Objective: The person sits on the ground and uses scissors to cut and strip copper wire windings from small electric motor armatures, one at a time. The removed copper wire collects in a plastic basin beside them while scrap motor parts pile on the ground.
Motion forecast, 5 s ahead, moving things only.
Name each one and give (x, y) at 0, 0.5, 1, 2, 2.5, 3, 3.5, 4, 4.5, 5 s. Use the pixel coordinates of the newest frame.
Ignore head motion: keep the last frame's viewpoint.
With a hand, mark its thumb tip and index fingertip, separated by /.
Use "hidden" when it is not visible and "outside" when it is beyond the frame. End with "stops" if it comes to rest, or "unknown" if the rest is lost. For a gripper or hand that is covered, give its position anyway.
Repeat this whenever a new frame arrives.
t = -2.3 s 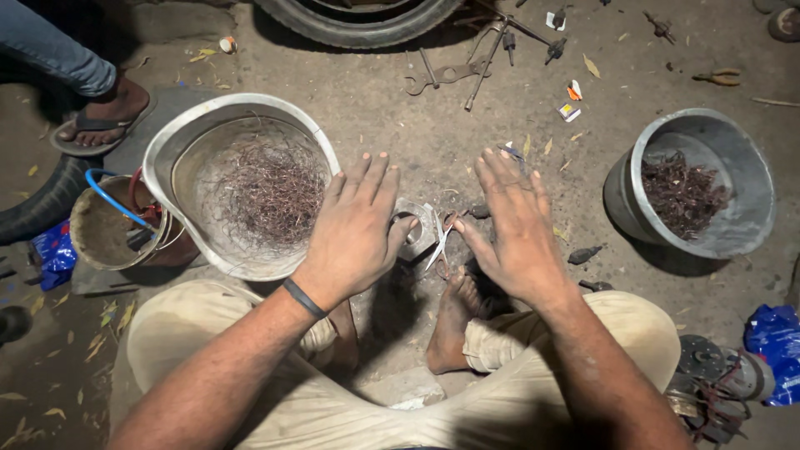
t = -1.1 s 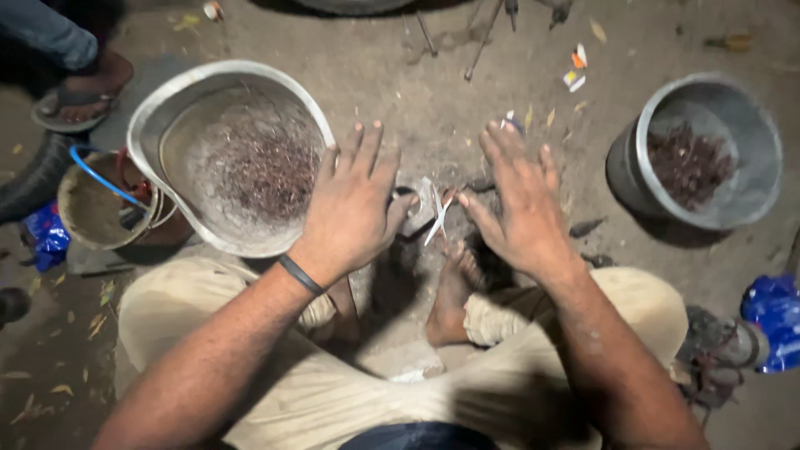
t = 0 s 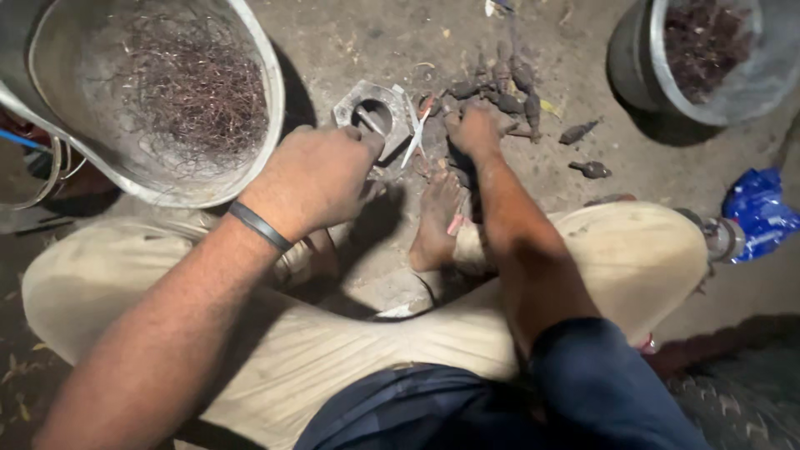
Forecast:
orange-handled scissors: (419, 129) (419, 129) (419, 129) (424, 128) (461, 111) (549, 59) (520, 50) outside (233, 165) (321, 134)
grey copper-wound motor armature: (522, 75) (522, 75) (522, 75) (522, 75) (522, 75) (522, 75) (505, 75) (419, 8) outside outside
rusty brown motor armature: hidden (478, 123) (434, 106) (294, 52) (370, 126) (432, 132) stops
dented basin of copper wire: (144, 87) (144, 87) (144, 87) (144, 87) (144, 87) (144, 87) (144, 87) (144, 87) (136, 84) (220, 123)
left hand: (363, 186)/(362, 156) (361, 165)/(364, 137) unknown

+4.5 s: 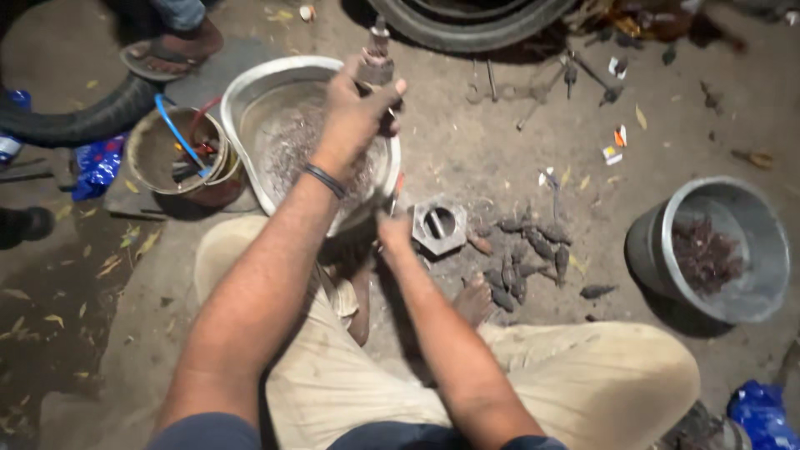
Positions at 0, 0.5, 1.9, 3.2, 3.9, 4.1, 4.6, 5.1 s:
orange-handled scissors: (394, 202) (439, 207) (539, 161) (499, 162) (501, 160) (533, 150) (513, 163) (498, 154)
grey copper-wound motor armature: (376, 65) (406, 66) (466, 172) (455, 152) (403, 107) (398, 88) (384, 86) (426, 138)
dented basin of copper wire: (312, 144) (350, 185) stops
left hand: (426, 60)/(406, 47) (419, 53)/(430, 51) (464, 153)/(485, 160) (471, 158)/(466, 127) (396, 80)/(411, 75) (420, 76)/(408, 61) (374, 51)/(394, 68) (420, 107)/(440, 124)
right hand: (368, 174)/(370, 173) (410, 195)/(415, 210) (520, 170)/(515, 169) (452, 185)/(464, 173) (468, 181)/(467, 179) (497, 177)/(497, 176) (496, 174)/(502, 174) (462, 182)/(458, 174)

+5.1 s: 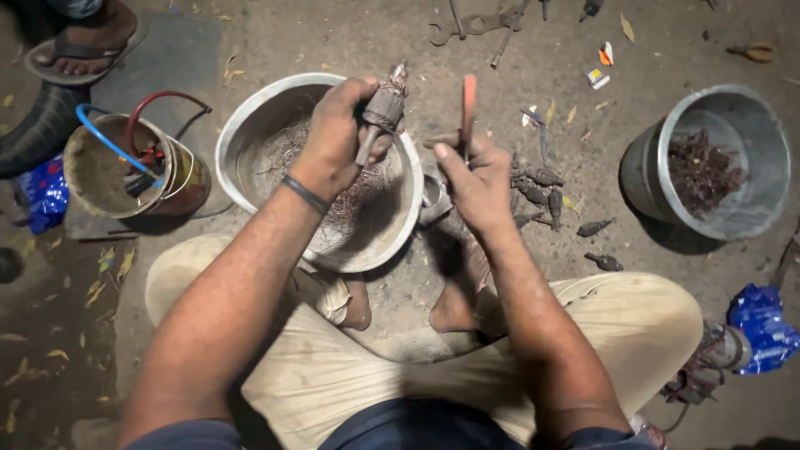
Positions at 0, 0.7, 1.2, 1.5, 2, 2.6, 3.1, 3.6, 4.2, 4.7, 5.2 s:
orange-handled scissors: (468, 119) (481, 124) (441, 127) (458, 124) (471, 122) (473, 123) (460, 130) (421, 153) (553, 118) (524, 152) (513, 180)
grey copper-wound motor armature: (384, 109) (319, 52) (399, 94) (398, 102) (373, 86) (320, 65) (387, 89) (353, 86) (365, 86) (388, 112) (402, 125)
left hand: (369, 75)/(397, 91) (295, 14)/(323, 24) (407, 96)/(397, 79) (418, 113)/(402, 89) (349, 54)/(371, 79) (301, 26)/(323, 28) (406, 102)/(392, 68) (358, 74)/(361, 74) (351, 92)/(380, 60) (371, 122)/(410, 91) (407, 146)/(420, 111)
right hand: (433, 153)/(428, 143) (453, 136)/(454, 135) (421, 160)/(421, 142) (432, 154)/(433, 142) (445, 148)/(444, 147) (450, 150)/(450, 142) (432, 151)/(438, 142) (407, 150)/(405, 152) (473, 141)/(468, 161) (467, 150)/(465, 142) (463, 158)/(464, 147)

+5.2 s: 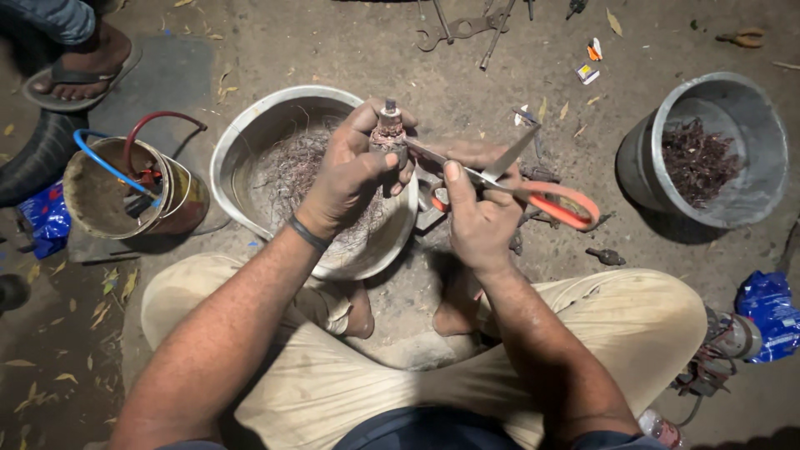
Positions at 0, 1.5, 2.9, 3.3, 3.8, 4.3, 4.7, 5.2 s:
orange-handled scissors: (502, 185) (515, 154) (528, 145) (440, 187) (508, 160) (472, 153) (481, 162) (480, 177)
grey copper-wound motor armature: (389, 138) (402, 127) (358, 116) (360, 107) (370, 117) (332, 101) (370, 104) (266, 69)
left hand: (394, 158)/(406, 122) (403, 135)/(404, 107) (338, 91)/(369, 99) (366, 90)/(369, 90) (381, 112)/(377, 103) (316, 76)/(334, 90) (391, 105)/(372, 97) (282, 55)/(267, 57)
right hand: (451, 166)/(451, 155) (484, 134)/(486, 134) (469, 150)/(480, 119) (418, 171)/(420, 166) (461, 148)/(468, 154) (448, 153)/(454, 135) (445, 151)/(445, 151) (450, 156)/(449, 158)

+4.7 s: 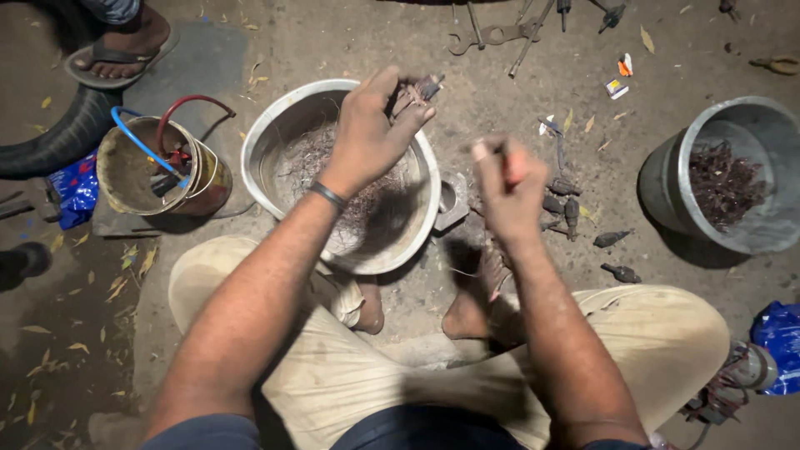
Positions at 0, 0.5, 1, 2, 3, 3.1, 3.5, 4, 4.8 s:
orange-handled scissors: (512, 166) (511, 180) (574, 146) (529, 168) (529, 172) (522, 175) (517, 179) (581, 165) (487, 167)
grey copper-wound motor armature: (410, 99) (310, 58) (346, 71) (432, 140) (407, 129) (405, 132) (380, 107) (374, 98) (364, 87)
left hand: (431, 101)/(412, 92) (327, 45)/(312, 46) (357, 57)/(346, 54) (431, 119)/(435, 131) (402, 91)/(431, 120) (408, 95)/(428, 121) (367, 69)/(405, 85) (373, 79)/(384, 84) (351, 97)/(374, 60)
right hand: (477, 152)/(477, 152) (483, 157)/(481, 160) (537, 127)/(534, 125) (505, 141)/(509, 133) (506, 140)/(495, 131) (501, 148)/(494, 141) (491, 155)/(499, 149) (576, 130)/(566, 127) (455, 169)/(455, 155)

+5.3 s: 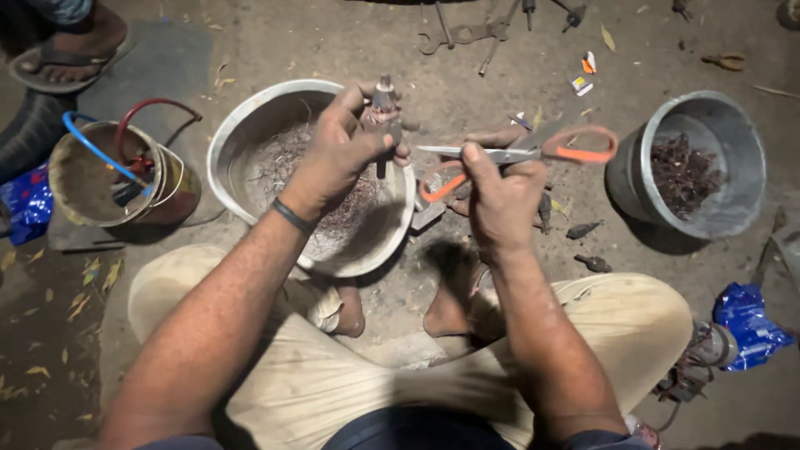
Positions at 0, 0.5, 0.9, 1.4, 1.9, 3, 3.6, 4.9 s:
orange-handled scissors: (519, 155) (506, 170) (505, 176) (501, 179) (497, 182) (487, 199) (480, 173) (492, 190)
grey copper-wound motor armature: (382, 120) (401, 130) (401, 136) (398, 137) (396, 139) (398, 142) (414, 152) (390, 121)
left hand: (388, 136)/(393, 97) (418, 156)/(421, 112) (424, 158)/(404, 124) (425, 159)/(401, 128) (425, 161)/(402, 127) (425, 161)/(402, 124) (428, 173)/(426, 128) (400, 120)/(389, 103)
right hand: (471, 152)/(477, 146) (450, 156)/(461, 149) (452, 156)/(462, 154) (452, 156)/(463, 156) (449, 158)/(460, 156) (440, 163)/(448, 157) (436, 159)/(439, 152) (448, 162)/(444, 144)

